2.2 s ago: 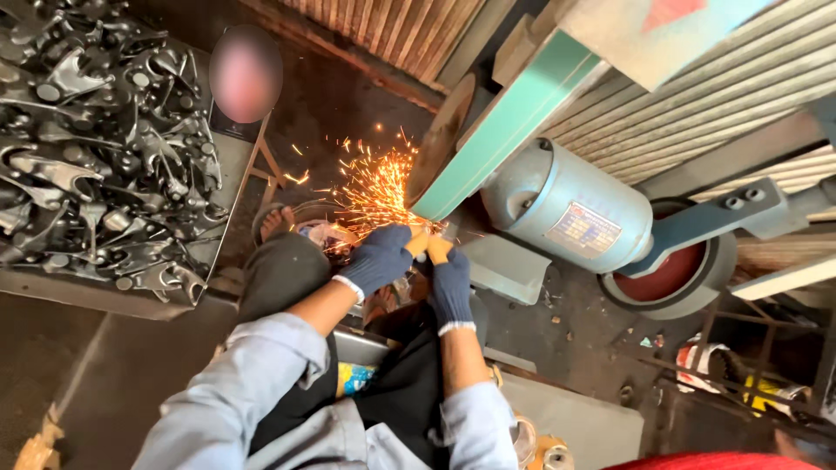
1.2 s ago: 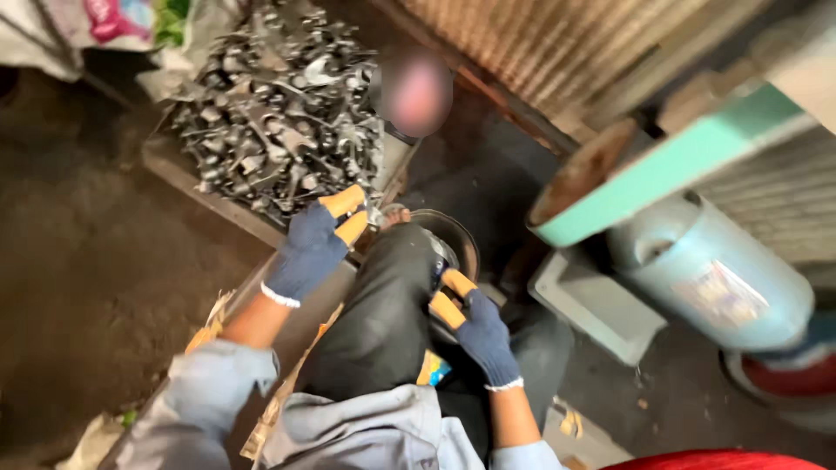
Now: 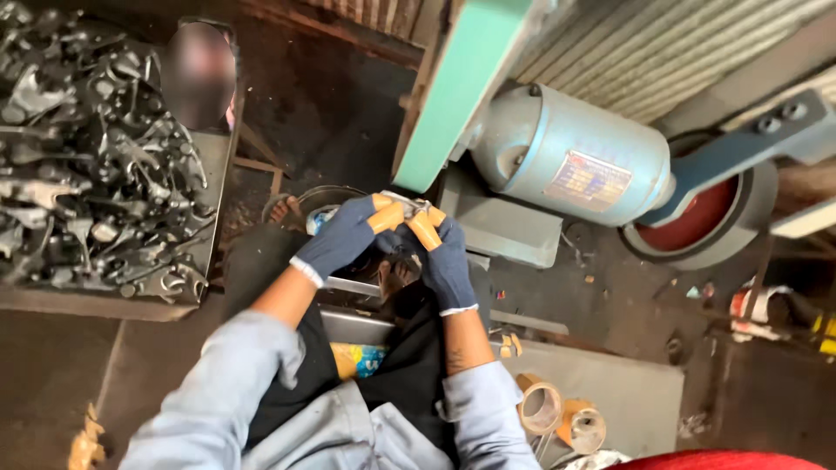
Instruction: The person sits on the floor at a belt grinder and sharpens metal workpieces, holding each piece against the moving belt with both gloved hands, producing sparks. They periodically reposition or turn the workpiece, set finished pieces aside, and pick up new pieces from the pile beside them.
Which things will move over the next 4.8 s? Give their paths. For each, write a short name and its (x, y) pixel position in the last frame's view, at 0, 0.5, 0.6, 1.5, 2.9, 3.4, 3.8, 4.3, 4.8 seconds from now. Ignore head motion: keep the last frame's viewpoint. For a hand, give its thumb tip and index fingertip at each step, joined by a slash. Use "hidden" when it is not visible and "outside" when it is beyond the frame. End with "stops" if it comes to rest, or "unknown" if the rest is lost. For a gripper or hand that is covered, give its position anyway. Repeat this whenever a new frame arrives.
forked metal workpiece: (408, 205) (421, 199) (425, 201) (433, 198) (416, 198) (420, 208) (410, 197) (420, 198) (435, 200)
left hand: (390, 217)/(400, 217) (402, 215)/(405, 198) (407, 219)/(408, 208) (437, 207)/(441, 200) (400, 222)/(402, 210) (416, 236)/(415, 210) (397, 215)/(407, 200) (412, 206)/(414, 199) (414, 220)/(419, 209)
right hand: (415, 215)/(405, 212) (429, 205)/(420, 202) (435, 207)/(426, 205) (451, 206)/(443, 206) (416, 201)/(409, 202) (410, 207)/(411, 201) (413, 202)/(411, 199) (425, 206)/(418, 201) (440, 208)/(434, 204)

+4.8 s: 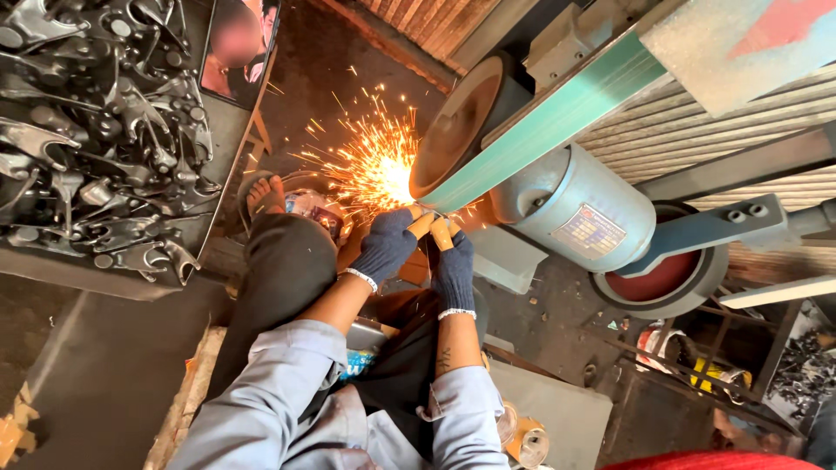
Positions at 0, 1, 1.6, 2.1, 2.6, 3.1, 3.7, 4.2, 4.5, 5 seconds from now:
forked metal workpiece: (434, 213) (422, 247) (412, 224) (409, 264) (418, 219) (417, 217) (402, 199) (448, 211) (441, 219) hidden
forked metal workpiece: (180, 258) (180, 258) (180, 258) (180, 258) (180, 258) (180, 258) (180, 258) (180, 258) (180, 258) (179, 217)
left hand: (409, 229)/(414, 218) (409, 278)/(416, 254) (413, 246)/(420, 227) (410, 299)/(414, 244) (424, 235)/(429, 231) (418, 239)/(428, 230) (399, 205)/(385, 210) (447, 235)/(449, 235) (383, 247)/(378, 218) (210, 231)/(209, 212)
right hand: (439, 223)/(431, 217) (414, 273)/(419, 238) (399, 240)/(404, 222) (402, 273)/(392, 250) (400, 237)/(405, 220) (402, 236)/(400, 228) (406, 209)/(397, 211) (462, 212)/(452, 209) (453, 221)/(448, 210) (326, 283)/(333, 255)

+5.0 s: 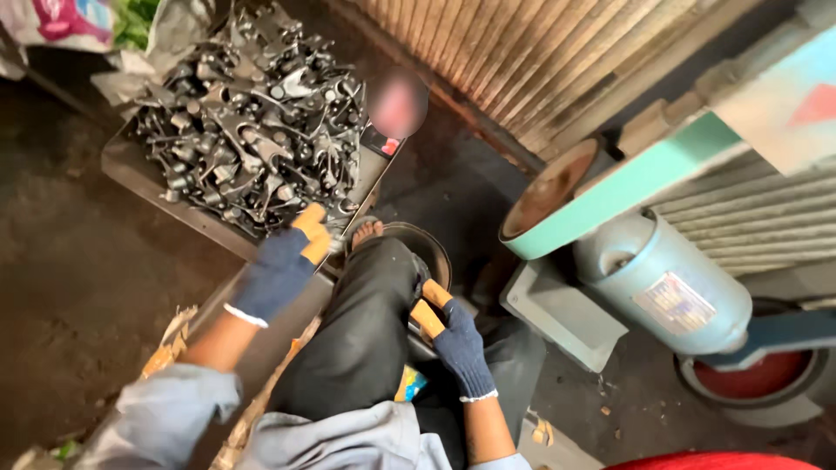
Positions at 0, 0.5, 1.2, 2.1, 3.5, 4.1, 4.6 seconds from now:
forked metal workpiece: (324, 230) (466, 300) (503, 262) (502, 263) (499, 284) (505, 268) (504, 264)
left hand: (340, 246)/(341, 233) (464, 310)/(466, 306) (487, 269)/(495, 271) (492, 271)/(497, 261) (488, 300)/(495, 291) (486, 279)/(485, 272) (494, 277)/(495, 265)
right hand: (417, 309)/(425, 289) (485, 309)/(479, 292) (508, 275)/(498, 269) (513, 274)/(499, 271) (499, 286)/(490, 281) (498, 270)/(494, 274) (510, 273)/(495, 260)

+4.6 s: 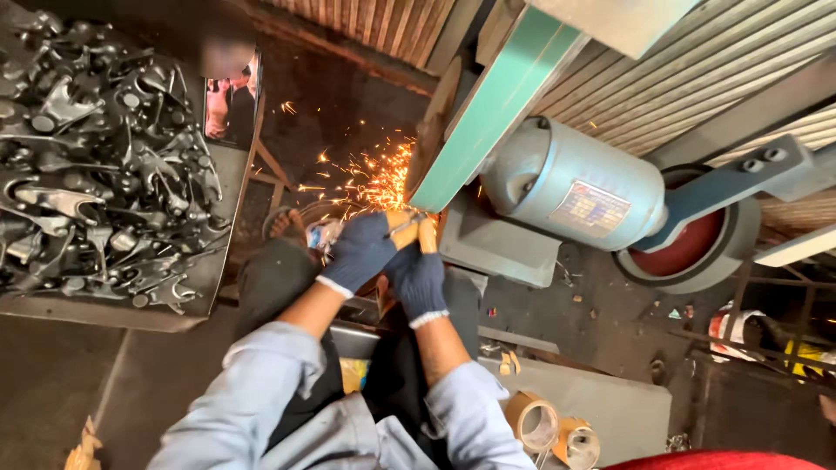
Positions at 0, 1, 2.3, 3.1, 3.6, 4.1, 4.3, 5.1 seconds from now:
forked metal workpiece: (415, 217) (417, 215) (438, 225) (419, 230) (422, 246) (411, 287) (425, 262) (421, 249)
left hand: (412, 232)/(411, 218) (402, 224)/(404, 210) (434, 232)/(433, 226) (422, 244)/(431, 227) (418, 272)/(432, 238) (426, 323)/(422, 282) (425, 295)/(428, 268) (424, 271)/(436, 240)
right hand: (425, 224)/(406, 214) (420, 227)/(416, 222) (451, 235)/(442, 229) (407, 241)/(405, 222) (412, 256)/(412, 239) (421, 289)/(402, 276) (427, 292)/(413, 260) (409, 263)/(413, 243)

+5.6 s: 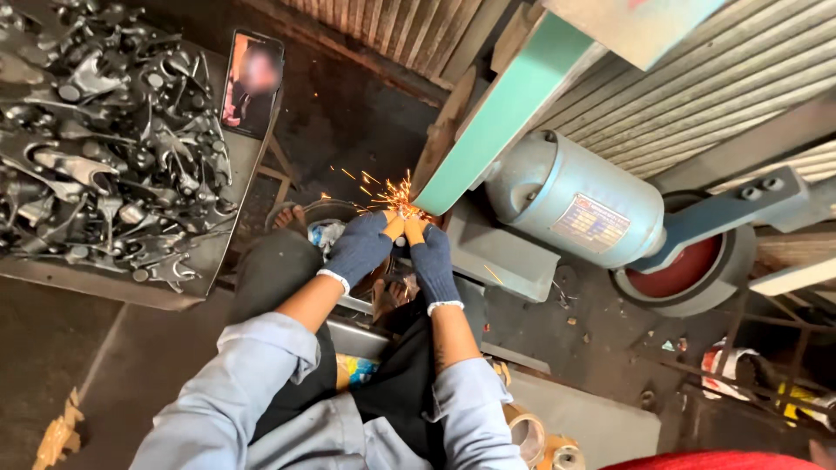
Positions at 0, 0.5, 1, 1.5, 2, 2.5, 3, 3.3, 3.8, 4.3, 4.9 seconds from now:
forked metal workpiece: (409, 217) (456, 222) hidden hidden hidden hidden hidden hidden hidden hidden hidden
forked metal workpiece: (159, 270) (196, 273) (232, 276) (268, 278) (399, 316) (396, 270) (410, 225) (419, 215) (436, 222) (424, 210) (425, 250)
left hand: (400, 226)/(396, 220) (446, 245)/(450, 246) (214, 276)/(208, 273) (274, 275)/(277, 251) (391, 328)/(402, 305) (401, 281)/(393, 286) (399, 252)/(404, 230) (408, 223)/(414, 217) (422, 236)/(423, 228) (420, 218)/(422, 210) (420, 263)/(416, 235)
right hand: (412, 222)/(402, 227) (471, 228)/(465, 222) (396, 265)/(402, 247) (342, 306)/(349, 276) (412, 297)/(389, 295) (415, 275)/(404, 256) (417, 227)/(408, 222) (427, 220)/(417, 219) (450, 232)/(438, 228) (439, 222)/(432, 222) (430, 249)/(445, 232)

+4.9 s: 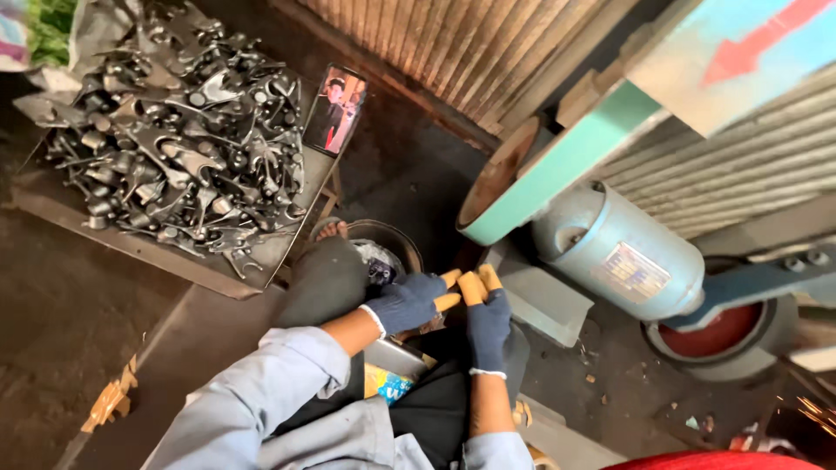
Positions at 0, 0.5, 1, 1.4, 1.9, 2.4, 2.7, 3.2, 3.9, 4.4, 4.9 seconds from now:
forked metal workpiece: (465, 281) (459, 266) (462, 266) (462, 250) (458, 252) (465, 259) (464, 251) (474, 254) (482, 261) (441, 292) (471, 269)
left hand: (458, 292)/(457, 266) (451, 282)/(456, 271) (453, 281)/(459, 269) (443, 263)/(449, 253) (454, 264)/(447, 257) (460, 272)/(471, 266) (446, 261)/(454, 250) (459, 262)/(463, 252) (485, 268)/(482, 266) (431, 329)/(435, 283) (465, 296)/(475, 279)
right hand: (469, 280)/(484, 267) (460, 271)/(451, 264) (464, 269)/(454, 264) (459, 252)/(449, 253) (470, 256)/(452, 244) (461, 255)/(458, 259) (463, 258)/(460, 254) (477, 264)/(468, 261) (496, 274)/(485, 268) (435, 300)/(442, 294) (463, 290)/(459, 257)

